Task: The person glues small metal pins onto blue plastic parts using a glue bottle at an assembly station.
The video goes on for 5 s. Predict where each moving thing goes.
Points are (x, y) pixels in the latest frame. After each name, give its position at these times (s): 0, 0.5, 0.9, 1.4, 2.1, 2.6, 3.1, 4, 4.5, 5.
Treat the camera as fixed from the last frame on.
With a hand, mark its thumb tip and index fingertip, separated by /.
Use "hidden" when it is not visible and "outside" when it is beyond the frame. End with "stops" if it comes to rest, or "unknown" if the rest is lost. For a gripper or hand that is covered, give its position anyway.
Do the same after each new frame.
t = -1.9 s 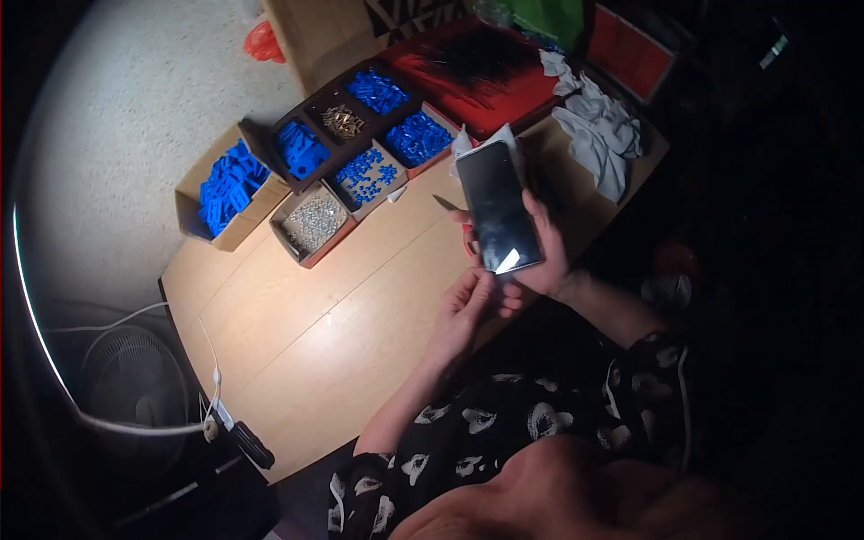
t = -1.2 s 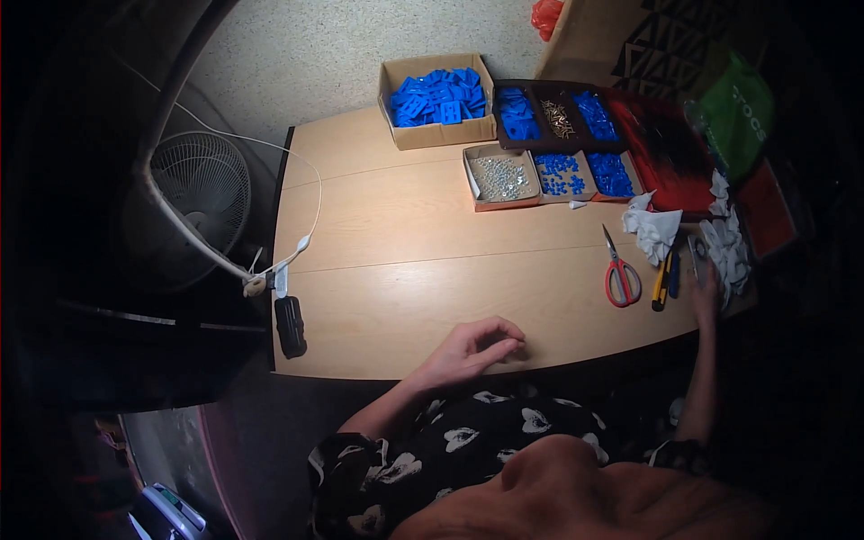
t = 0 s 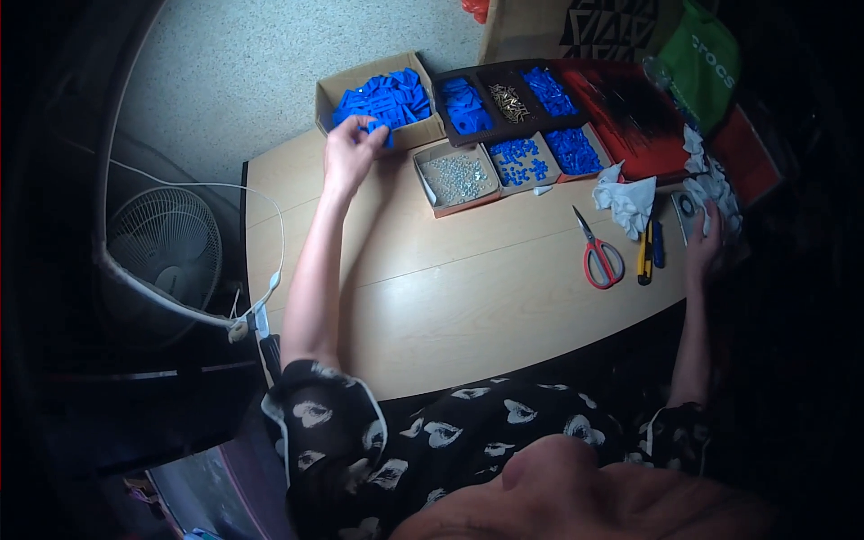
blue slotted plastic plate: (379, 132) (464, 283) (468, 288) (471, 287) (464, 280) stops
blue plastic plate with round hole: hidden hidden hidden (487, 89) (466, 260) (479, 278) (475, 313) (442, 275) stops
left hand: (387, 131)/(378, 128) (463, 265)/(460, 267) (468, 271)/(461, 273) (469, 270)/(465, 270) (457, 270)/(456, 242) (461, 268)/(473, 273) (460, 304)/(475, 292) (427, 271)/(444, 252) stops
right hand: (700, 213)/(708, 199) (479, 106)/(477, 92) (468, 101)/(472, 87) (482, 86)/(484, 84) (479, 265)/(474, 260) (491, 269)/(485, 265) (491, 308)/(484, 307) (646, 279)/(645, 270) (673, 251)/(673, 247) (657, 236)/(668, 228)

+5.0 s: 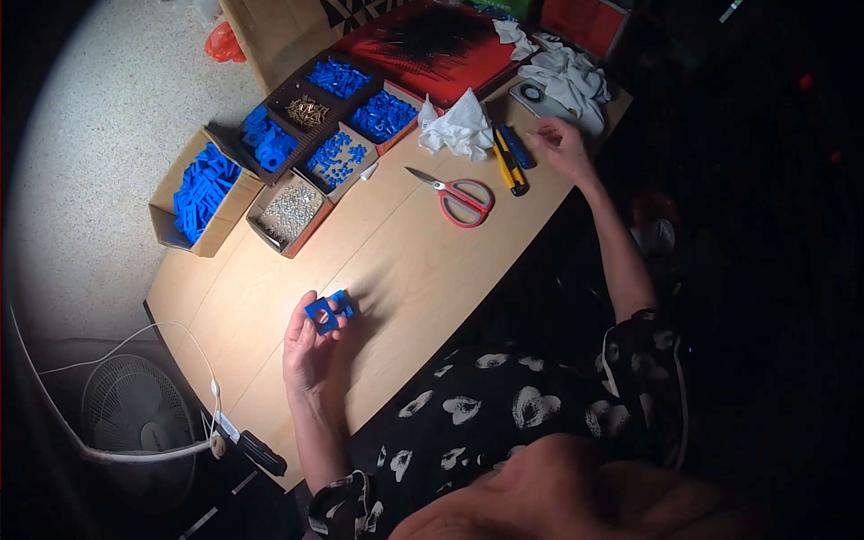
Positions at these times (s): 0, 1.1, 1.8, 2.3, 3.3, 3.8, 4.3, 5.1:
blue plastic plate with round hole: (321, 316) (329, 313) (305, 300) (288, 299) (279, 300) stops
white glue bottle: (428, 113) (428, 113) (432, 108) (333, 144) (270, 267) (273, 268) (275, 267) (275, 258)
crumpled white tissue: (458, 130) (430, 141) (359, 181) stops
left hand: (307, 321)/(313, 291) (315, 322)/(319, 288) (284, 311)/(298, 277) (273, 314)/(280, 278) (265, 317)/(280, 287) stops
right hand: (531, 138)/(540, 124) (460, 124)/(453, 115) (434, 111)/(437, 95) (353, 137)/(340, 113) (271, 253)/(279, 254) (274, 259)/(280, 255) (278, 261)/(280, 254) (277, 243)/(283, 246)

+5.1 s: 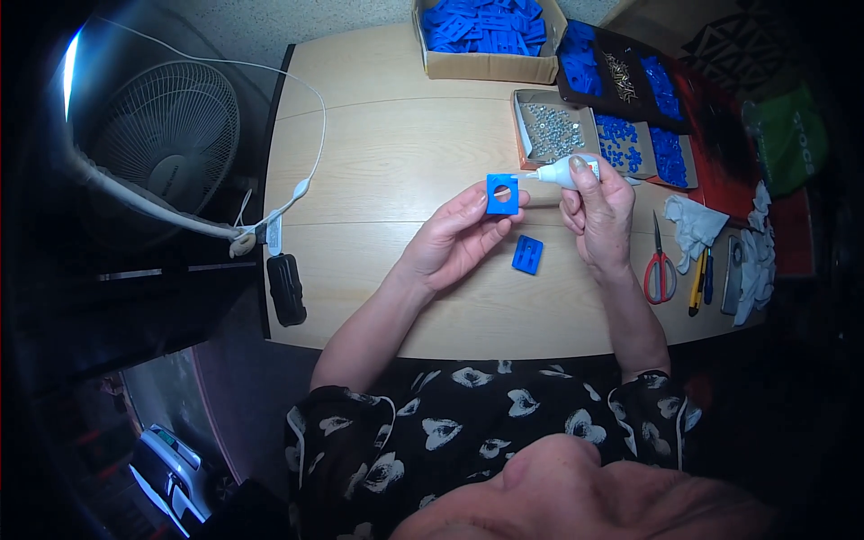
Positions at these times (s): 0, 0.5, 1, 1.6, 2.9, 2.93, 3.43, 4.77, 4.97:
white glue bottle: (567, 171) (568, 175) (567, 175) (567, 176) (549, 193) (549, 193) (549, 192) (562, 190) (562, 189)
right hand: (579, 163)/(565, 164) (574, 167)/(570, 165) (571, 169)/(567, 165) (572, 169)/(567, 166) (552, 184)/(550, 178) (552, 184)/(550, 178) (550, 188)/(548, 177) (563, 182)/(562, 177) (563, 181)/(561, 176)

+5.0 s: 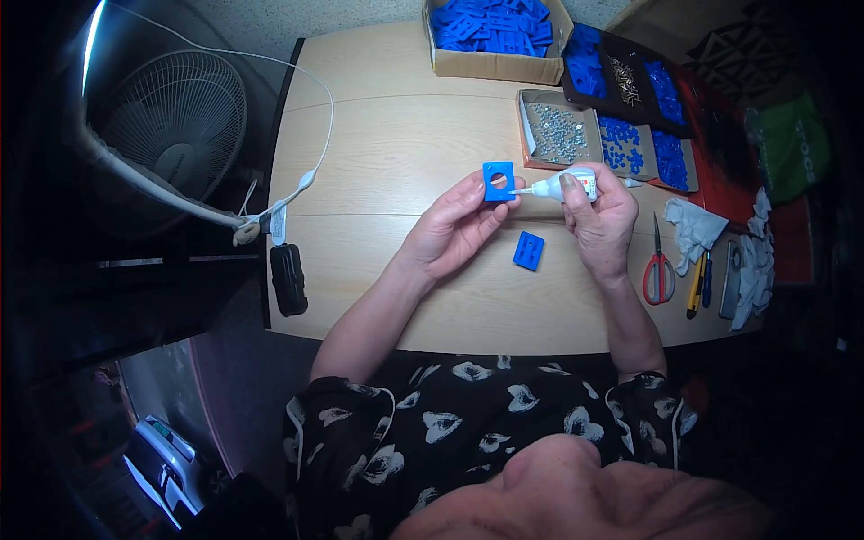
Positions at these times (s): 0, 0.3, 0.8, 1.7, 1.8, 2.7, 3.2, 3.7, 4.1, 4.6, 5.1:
blue plastic plate with round hole: (498, 181) (500, 181) (499, 181) (505, 184) (505, 184) (509, 191) (501, 193) (505, 195) stops
white glue bottle: (564, 186) (565, 186) (567, 186) (552, 188) (552, 188) (563, 177) (643, 193) (721, 197) (704, 204) (699, 212) (698, 200)
left hand: (479, 181)/(506, 172) (480, 181)/(506, 172) (479, 181)/(506, 170) (484, 184)/(508, 174) (483, 184)/(507, 174) (491, 190)/(515, 181) (480, 197)/(503, 182) (488, 198)/(509, 185) unknown

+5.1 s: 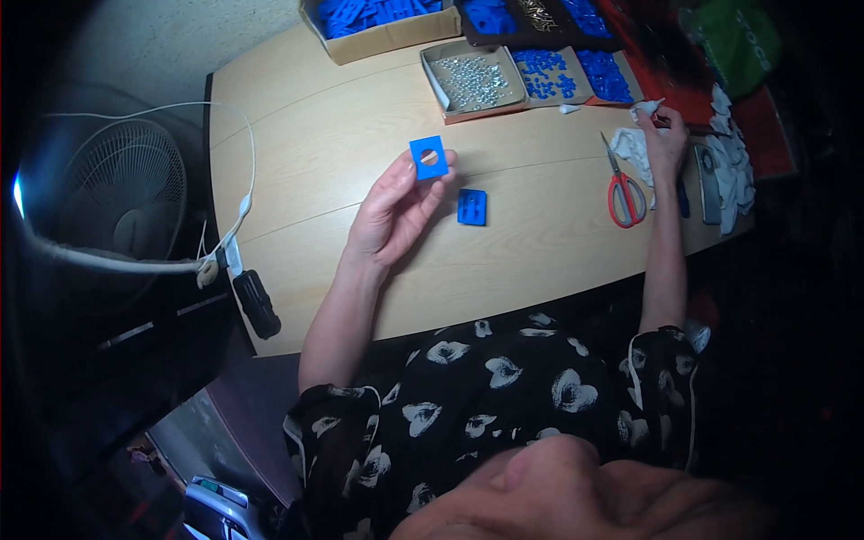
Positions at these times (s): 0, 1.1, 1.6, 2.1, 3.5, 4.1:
blue plastic plate with round hole: (429, 158) (448, 166) (498, 182) (531, 193) (529, 190) (524, 204)
left hand: (408, 164)/(433, 146) (427, 172)/(456, 152) (463, 184)/(506, 176) (504, 199)/(535, 186) (500, 193)/(531, 185) (490, 201)/(516, 195)
right hand: (640, 114)/(655, 111) (541, 184)/(544, 126) (505, 226)/(492, 150) (525, 229)/(516, 160) (540, 227)/(517, 166) (555, 207)/(500, 196)

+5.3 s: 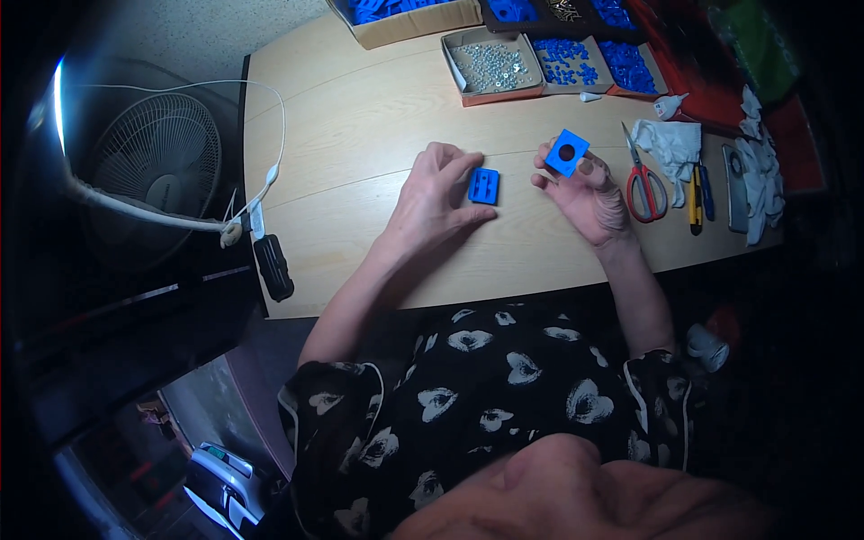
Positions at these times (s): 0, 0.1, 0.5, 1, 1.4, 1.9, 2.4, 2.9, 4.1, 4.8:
blue slotted plastic plate: (483, 186) (482, 182) (466, 144) (452, 132) (433, 120) (430, 113) (440, 119) (441, 119) stops
blue plastic plate with round hole: (566, 153) (552, 153) (498, 131) (480, 105) (456, 104) (437, 110) (445, 117) (448, 121) stops
left hand: (486, 210)/(476, 162) (484, 200)/(477, 157) (487, 165)/(463, 121) (436, 134)/(448, 125) (420, 124)/(426, 110) (419, 125)/(424, 102) (429, 132)/(431, 103) (431, 134)/(435, 108) (436, 135)/(444, 105) (436, 136)/(444, 107)
right hand: (584, 165)/(552, 141) (571, 161)/(540, 143) (516, 134)/(491, 124) (494, 104)/(473, 101) (459, 108)/(454, 94) (443, 125)/(448, 105) (448, 130)/(456, 109) (450, 133)/(457, 110) stops

